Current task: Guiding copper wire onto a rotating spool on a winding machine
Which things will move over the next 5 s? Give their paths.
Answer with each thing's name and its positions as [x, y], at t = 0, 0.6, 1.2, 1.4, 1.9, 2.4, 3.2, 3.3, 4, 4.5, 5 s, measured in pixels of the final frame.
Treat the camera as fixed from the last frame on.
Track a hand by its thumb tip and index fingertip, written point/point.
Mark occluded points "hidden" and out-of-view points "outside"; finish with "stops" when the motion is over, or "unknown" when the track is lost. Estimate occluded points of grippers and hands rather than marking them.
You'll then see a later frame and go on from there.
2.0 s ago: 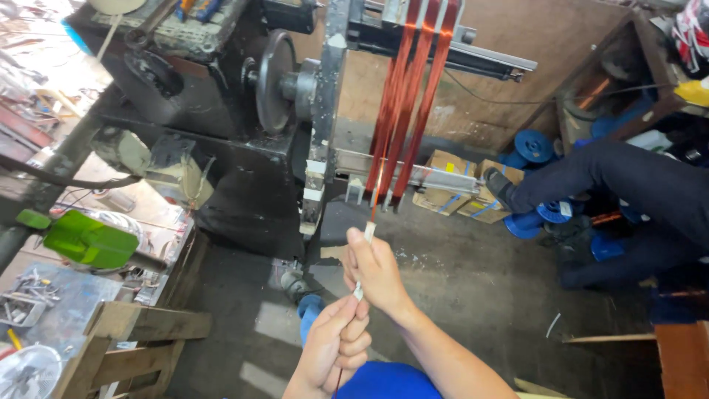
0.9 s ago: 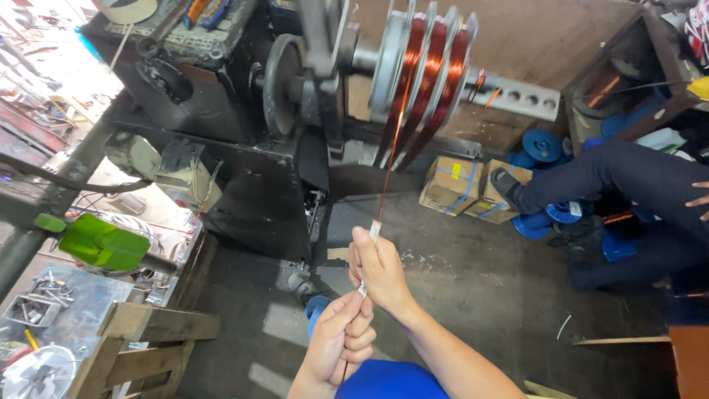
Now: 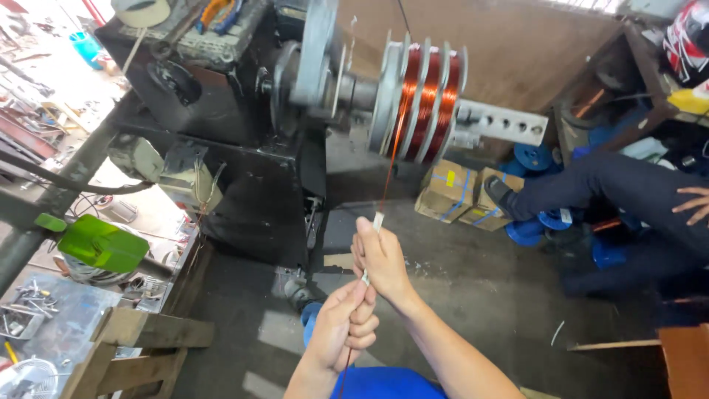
copper wire strand: [385, 191] [377, 213] [377, 213] [387, 182] [387, 166] [380, 197] [387, 188] [386, 195] [384, 195] [387, 187] [391, 180]
white wire guide sleeve: [371, 249] [366, 260] [365, 258] [373, 241] [372, 228] [370, 236] [377, 230] [376, 235] [374, 241] [374, 243] [379, 237]
left hand: [363, 281]/[366, 301] [361, 288]/[364, 305] [361, 287]/[364, 300] [364, 274]/[369, 292] [363, 270]/[368, 288] [364, 263]/[370, 273] [370, 261]/[375, 274] [369, 264]/[374, 277] [365, 272]/[370, 288] [365, 280]/[371, 299] [370, 273]/[374, 292]
right hand: [361, 218]/[369, 254] [360, 234]/[366, 267] [359, 233]/[365, 264] [362, 207]/[372, 245] [363, 202]/[370, 240] [364, 209]/[368, 243] [370, 202]/[377, 239] [369, 206]/[375, 241] [364, 210]/[372, 246] [363, 212]/[372, 248] [368, 205]/[378, 244]

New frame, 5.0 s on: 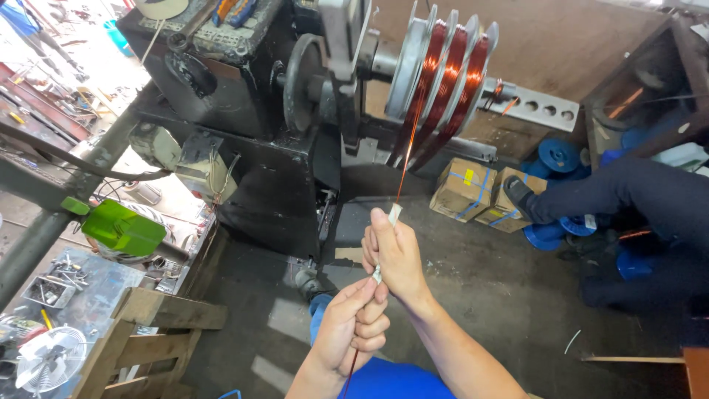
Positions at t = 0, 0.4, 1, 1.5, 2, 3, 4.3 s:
copper wire strand: [401, 186] [398, 192] [395, 194] [388, 207] [398, 190] [393, 200] [401, 197]
white wire guide sleeve: [384, 244] [383, 247] [379, 252] [375, 249] [382, 238] [375, 258] [383, 252]
left hand: [373, 279]/[377, 299] [371, 280]/[374, 299] [369, 287]/[372, 305] [367, 279]/[372, 293] [373, 269]/[375, 284] [366, 294]/[368, 311] [373, 283]/[374, 302]
right hand: [375, 210]/[383, 251] [372, 215]/[381, 251] [370, 219]/[377, 257] [371, 221]/[375, 255] [376, 211]/[381, 244] [367, 227]/[374, 264] [376, 222]/[380, 259]

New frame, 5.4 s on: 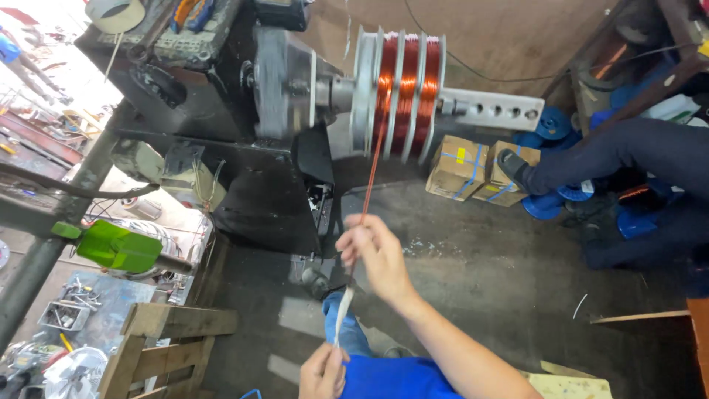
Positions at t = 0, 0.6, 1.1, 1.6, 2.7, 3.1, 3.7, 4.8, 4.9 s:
copper wire strand: [367, 205] [360, 244] [369, 255] [354, 226] [325, 169] [351, 218] [358, 208] [353, 218] [353, 221]
white wire guide sleeve: [342, 314] [341, 318] [357, 317] [339, 290] [341, 309] [341, 314] [349, 286] [342, 274] [342, 274]
left hand: [338, 348]/[347, 363] [335, 353]/[349, 353] [352, 350]/[364, 339] [333, 324]/[345, 314] unknown
right hand: [355, 232]/[347, 226] [344, 276]/[337, 278] [370, 239]/[366, 240] [366, 169]/[360, 170] [336, 36]/[321, 34] [352, 154]/[343, 154] [353, 231]/[343, 233] [342, 241]/[336, 258] [342, 245]/[335, 260]

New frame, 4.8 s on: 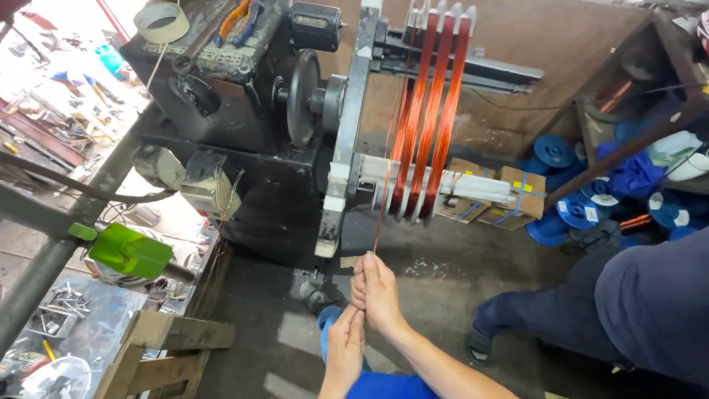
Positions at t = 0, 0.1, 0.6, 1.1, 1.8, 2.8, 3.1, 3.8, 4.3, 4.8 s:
copper wire strand: [378, 233] [376, 235] [382, 211] [387, 208] [384, 206] [381, 221] [387, 215] [378, 215] [381, 225] [383, 232]
white wire guide sleeve: [364, 288] [364, 288] [367, 269] [371, 272] [370, 261] [365, 280] [370, 279] [364, 265] [367, 274] [366, 287]
left hand: [360, 311]/[369, 326] [359, 313]/[363, 331] [364, 292]/[371, 304] [369, 306]/[381, 318] [369, 289]/[380, 304] [364, 310]/[376, 325] [368, 310]/[380, 330] [364, 294]/[370, 314] [367, 298]/[372, 317] [366, 314]/[372, 330]
right hand: [367, 255]/[360, 272] [365, 259]/[357, 274] [366, 237]/[359, 255] [364, 250]/[348, 246] [365, 242]/[352, 243] [360, 263]/[351, 268] [355, 259]/[356, 269] [361, 244]/[358, 256] [365, 258]/[361, 266] [365, 271]/[359, 281]

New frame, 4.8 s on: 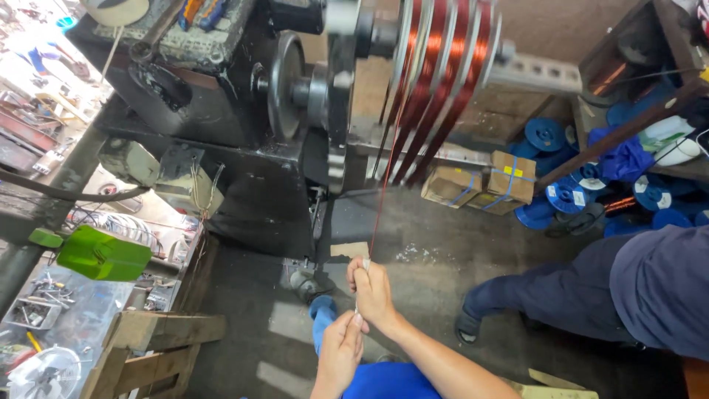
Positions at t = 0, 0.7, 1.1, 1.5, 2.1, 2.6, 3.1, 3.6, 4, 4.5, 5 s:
copper wire strand: [376, 231] [372, 221] [377, 207] [371, 230] [378, 214] [371, 234] [372, 216] [372, 218] [372, 236] [370, 244] [374, 224]
white wire guide sleeve: [359, 289] [353, 282] [361, 268] [357, 286] [360, 278] [356, 287] [362, 260] [359, 272] [355, 292] [356, 298] [357, 283]
left hand: [359, 316]/[366, 332] [352, 311]/[361, 331] [361, 311]/[370, 325] [358, 322]/[366, 340] [361, 317]/[373, 336] [356, 317]/[368, 325] [363, 291]/[373, 307] [360, 303]/[370, 323] [358, 315]/[366, 328] [355, 320]/[362, 330] [358, 315]/[367, 334]
right hand: [358, 273]/[352, 283] [350, 266]/[346, 277] [351, 251]/[350, 262] [351, 273]/[350, 280] [350, 263]/[350, 273] [352, 275]/[349, 282] [355, 244]/[353, 254] [352, 257]/[352, 265] [356, 277]/[352, 288] [354, 285]/[351, 294] [349, 270]/[348, 277]

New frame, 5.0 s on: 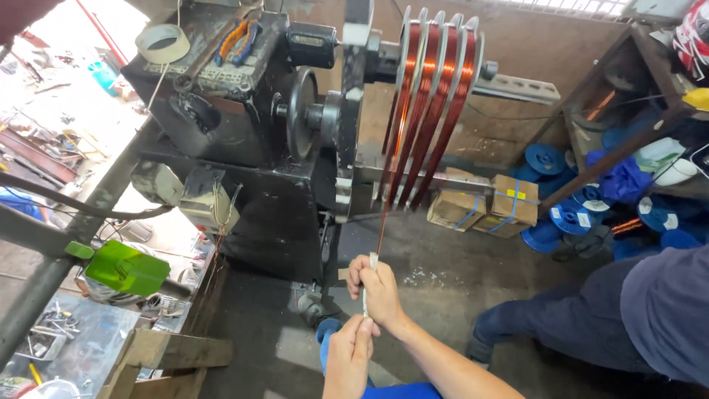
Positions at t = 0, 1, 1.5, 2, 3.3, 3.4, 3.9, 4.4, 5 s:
copper wire strand: [381, 234] [377, 238] [383, 211] [383, 212] [376, 247] [375, 244] [383, 219] [379, 238] [376, 234]
white wire guide sleeve: [367, 289] [364, 289] [370, 262] [368, 273] [363, 298] [362, 298] [369, 270] [367, 284] [363, 283]
left hand: [368, 321]/[377, 339] [365, 316]/[376, 329] [372, 295]/[380, 317] [370, 310]/[381, 331] [366, 320]/[374, 337] [364, 321]/[371, 338] [371, 303]/[378, 327] [369, 311]/[377, 332] [366, 313]/[373, 333]
right hand: [359, 278]/[358, 284] [361, 275]/[358, 286] [360, 251]/[361, 259] [355, 266]/[359, 270] [360, 284]/[359, 295] [358, 282]/[355, 294] [360, 258]/[360, 268] [361, 274]/[360, 280] [356, 274]/[355, 281]

